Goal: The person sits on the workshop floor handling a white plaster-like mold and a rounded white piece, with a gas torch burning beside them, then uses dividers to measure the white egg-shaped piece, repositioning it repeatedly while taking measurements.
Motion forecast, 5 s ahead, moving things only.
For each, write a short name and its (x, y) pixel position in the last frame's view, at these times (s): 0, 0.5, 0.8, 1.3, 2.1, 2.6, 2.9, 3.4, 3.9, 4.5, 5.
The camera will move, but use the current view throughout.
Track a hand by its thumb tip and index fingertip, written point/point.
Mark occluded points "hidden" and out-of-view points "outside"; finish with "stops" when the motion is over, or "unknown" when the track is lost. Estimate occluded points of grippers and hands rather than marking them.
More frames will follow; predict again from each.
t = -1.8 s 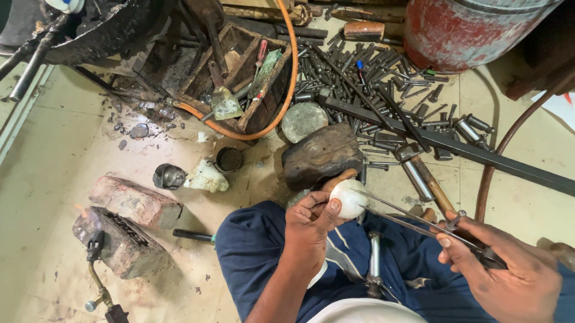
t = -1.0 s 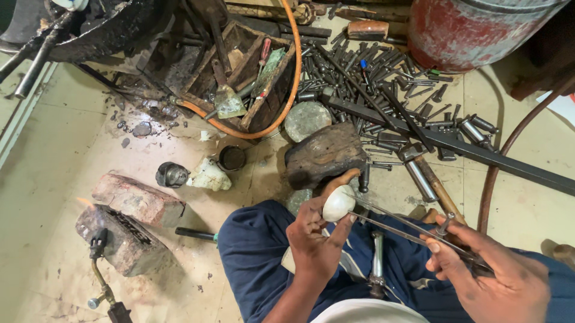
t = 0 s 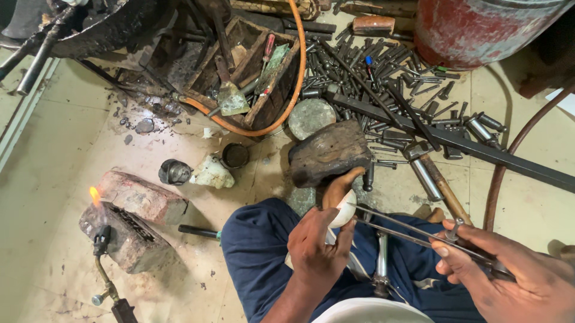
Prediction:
rounded white dome piece: (344, 208) (341, 210) (335, 208) (337, 210) (333, 212) (329, 214) (334, 213) (331, 213) (329, 217) stops
metal dividers: (433, 240) (433, 242) (423, 240) (420, 248) (404, 255) (412, 231) (419, 235) (397, 255) (408, 227) (406, 227) (389, 260)
left hand: (351, 220)/(337, 212) (349, 222)/(334, 212) (342, 219)/(329, 210) (344, 220)/(330, 212) (341, 222)/(328, 213) (336, 222)/(322, 216) (342, 222)/(328, 216) (338, 225)/(327, 215) (335, 227)/(322, 224) (331, 227)/(319, 226) (331, 227)/(317, 223)
right hand: (454, 244)/(463, 227) (453, 235)/(452, 229) (444, 239)/(442, 221) (428, 254)/(435, 233) (416, 259)/(417, 235) (438, 228)/(432, 211) (443, 230)/(440, 221) (411, 273)/(409, 247) (424, 227)/(422, 209) (421, 230)/(418, 213) (406, 265)/(414, 238)

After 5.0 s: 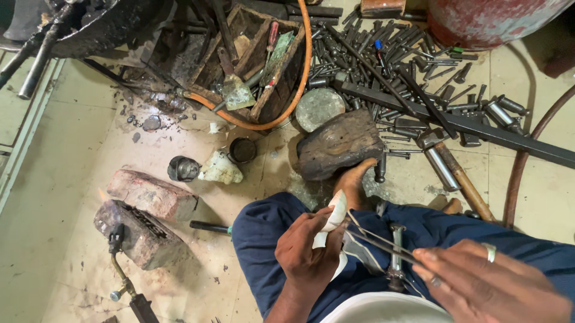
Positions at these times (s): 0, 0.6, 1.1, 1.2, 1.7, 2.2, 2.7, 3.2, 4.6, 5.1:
rounded white dome piece: (337, 210) (334, 214) (379, 235) (377, 240) (363, 217) (360, 217) (351, 222) (351, 225) (342, 221) (341, 223)
metal dividers: (404, 254) (437, 217) (420, 205) (411, 197) (436, 257) (447, 253) (439, 258) (424, 257) (402, 262) (418, 227)
left hand: (342, 221)/(328, 218) (344, 228)/(334, 214) (384, 252)/(376, 244) (387, 256)/(378, 241) (358, 222)/(356, 216) (357, 226)/(353, 216) (366, 232)/(346, 220) (362, 237)/(349, 220) (351, 231)/(339, 221) (348, 231)/(328, 221)
right hand: (423, 259)/(430, 231) (463, 222)/(456, 205) (431, 217)/(431, 195) (424, 218)/(422, 196) (455, 261)/(460, 237) (466, 260)/(474, 244) (457, 262)/(460, 238) (443, 272)/(439, 240) (445, 288)/(431, 260) (434, 222)/(424, 212)

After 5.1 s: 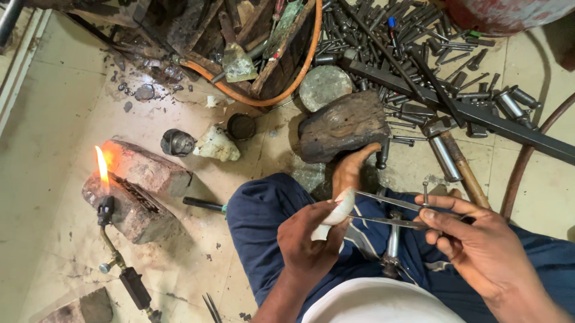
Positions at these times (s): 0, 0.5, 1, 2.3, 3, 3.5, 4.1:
rounded white dome piece: (341, 207) (342, 193) (352, 200) (348, 211) (346, 211) (342, 209) (330, 201)
metal dividers: (415, 215) (454, 222) (442, 240) (436, 223) (431, 218) (398, 253) (431, 212)
left hand: (346, 215)/(328, 204) (350, 209)/(330, 182) (365, 218)/(349, 192) (356, 218)/(347, 206) (350, 218)/(343, 203) (347, 216)/(338, 202) (343, 215)/(318, 183)
right hand: (432, 212)/(422, 200) (476, 231)/(481, 208) (463, 243)/(467, 228) (452, 222)/(457, 201) (446, 220)/(443, 198) (434, 272)/(428, 234) (459, 221)/(453, 202)

